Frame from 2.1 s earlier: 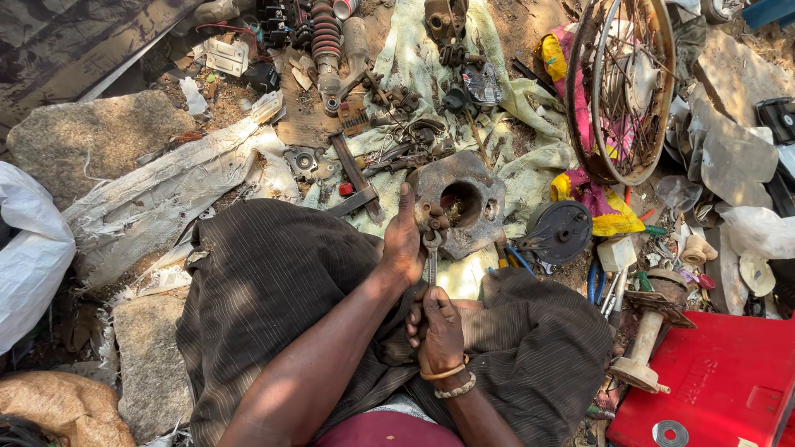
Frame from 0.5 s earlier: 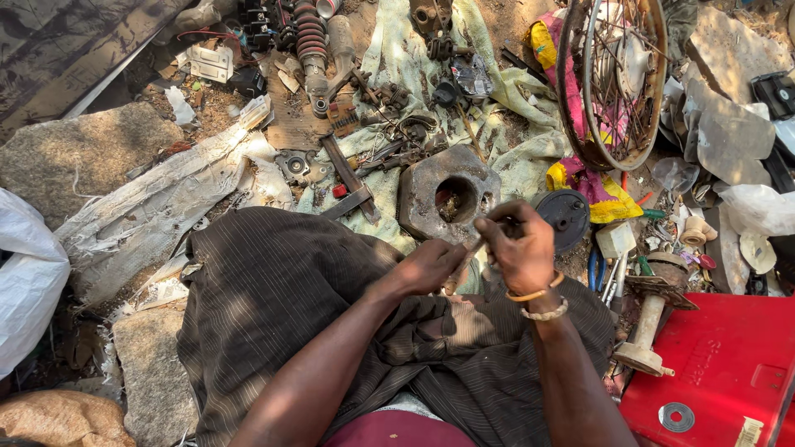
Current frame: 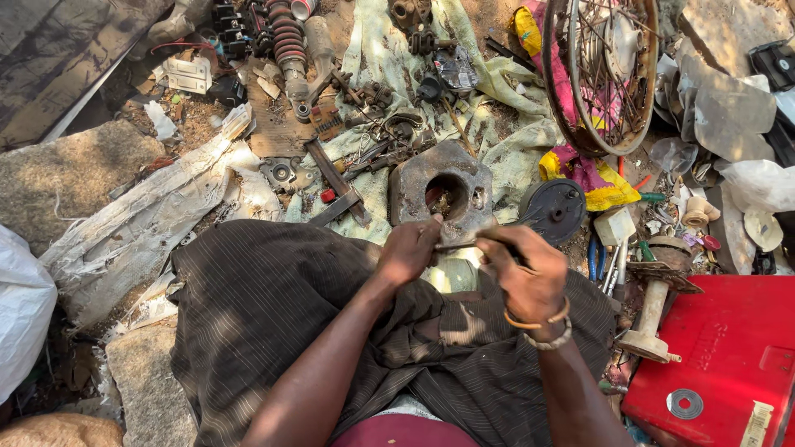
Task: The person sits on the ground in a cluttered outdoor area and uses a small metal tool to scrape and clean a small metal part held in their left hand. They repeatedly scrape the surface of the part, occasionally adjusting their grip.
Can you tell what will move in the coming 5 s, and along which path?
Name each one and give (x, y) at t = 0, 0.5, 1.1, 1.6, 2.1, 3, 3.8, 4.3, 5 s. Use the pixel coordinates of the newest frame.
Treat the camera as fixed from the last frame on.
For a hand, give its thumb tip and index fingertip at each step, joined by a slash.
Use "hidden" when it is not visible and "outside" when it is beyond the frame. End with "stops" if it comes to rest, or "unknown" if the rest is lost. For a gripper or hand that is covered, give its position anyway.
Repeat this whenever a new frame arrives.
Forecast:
small rusty metal part: (435, 236) (424, 233) (424, 223) (442, 278) (447, 225) (427, 210) (452, 255) (437, 217) (446, 216)
small steel wrench: (470, 245) (433, 282) (421, 264) (481, 252) (469, 235) (442, 251) (495, 253) (533, 244) (437, 258)
left hand: (437, 215)/(437, 248) (403, 197)/(428, 219) (403, 195)/(426, 215) (464, 240)/(444, 268) (441, 200)/(445, 239) (395, 179)/(425, 200) (471, 228)/(459, 259) (423, 186)/(445, 213) (425, 190)/(453, 215)
right hand: (488, 243)/(487, 234) (421, 301)/(414, 297) (408, 287)/(401, 282) (496, 224)/(502, 215) (491, 221)/(496, 201) (443, 272)/(430, 269) (500, 242)/(513, 231) (525, 262)/(519, 250) (429, 277)/(428, 271)

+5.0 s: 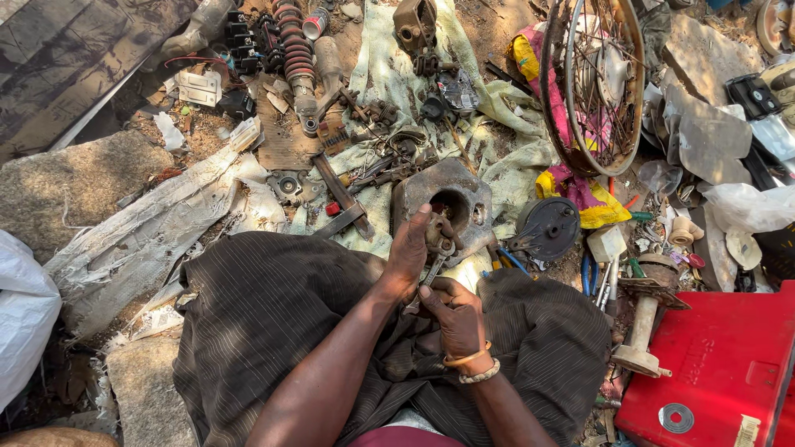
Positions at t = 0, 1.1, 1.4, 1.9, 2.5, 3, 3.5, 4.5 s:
small rusty metal part: (441, 232) (444, 260) (447, 258) (441, 259) (436, 259) (443, 264) (436, 257) (433, 250)
left hand: (422, 207)/(448, 231) (440, 225)/(439, 269) (438, 224)/(434, 264) (433, 218)/(425, 262) (437, 219)/(428, 263) (448, 222)/(430, 259) (420, 208)/(446, 246) (414, 212)/(440, 238)
right hand: (425, 292)/(423, 286) (451, 276)/(453, 270) (456, 283)/(452, 266) (449, 269)/(445, 246) (443, 261)/(440, 247) (445, 262)/(441, 250) (476, 266)/(472, 252) (461, 257)/(461, 247)

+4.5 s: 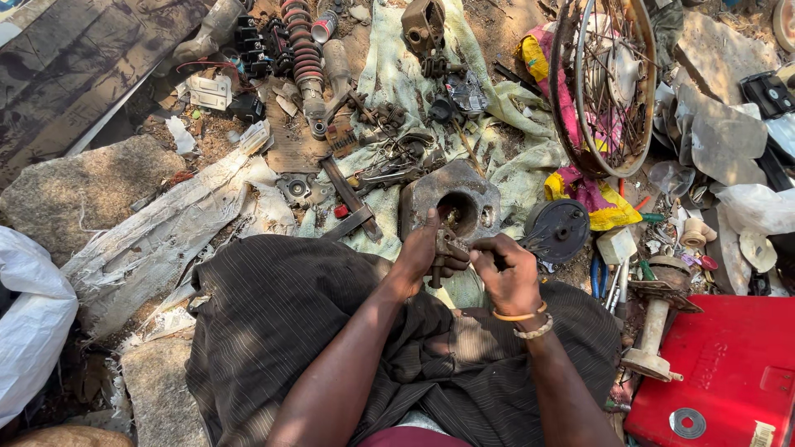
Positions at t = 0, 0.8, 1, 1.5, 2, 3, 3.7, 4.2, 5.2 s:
small rusty metal part: (447, 250) (451, 217) (408, 208) (329, 190) (393, 191) (442, 224) (451, 233) (450, 233) (448, 255)
small steel wrench: hidden hidden hidden hidden (488, 280) (450, 276) (453, 265) (462, 269) (521, 250)
left hand: (428, 211)/(454, 238) (410, 187)/(447, 205) (378, 190)/(400, 189) (294, 186)/(320, 165) (376, 172)/(391, 166) (434, 202)/(446, 208) (439, 207)/(456, 222) (446, 208)/(448, 234) (458, 229)/(457, 255)
right hand: (474, 256)/(475, 246) (477, 209)/(472, 178) (518, 202)/(513, 196) (403, 187)/(397, 181) (459, 280)/(459, 268) (453, 281)/(448, 275) (453, 271)/(451, 270) (463, 271)/(461, 279) (520, 264)/(518, 265)

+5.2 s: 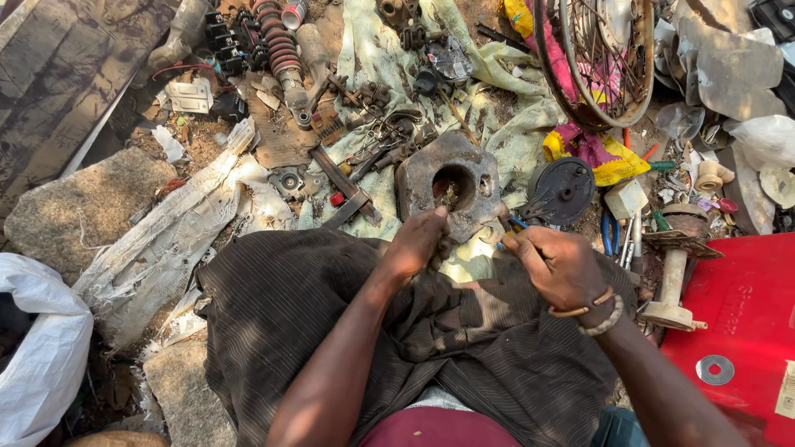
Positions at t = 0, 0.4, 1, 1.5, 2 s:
small rusty metal part: (441, 242) (448, 232) (446, 231) (452, 262) (445, 235)
small steel wrench: (512, 231) (454, 275) (460, 263) (487, 272) (482, 266)
left hand: (447, 214)/(450, 241) (424, 202)/(446, 222) (432, 205)/(449, 227) (460, 222)/(457, 257) (432, 199)/(448, 226)
right hand: (511, 246)/(510, 246) (452, 269)/(442, 287) (459, 263)/(458, 288) (486, 280)/(487, 284) (483, 270)/(477, 283)

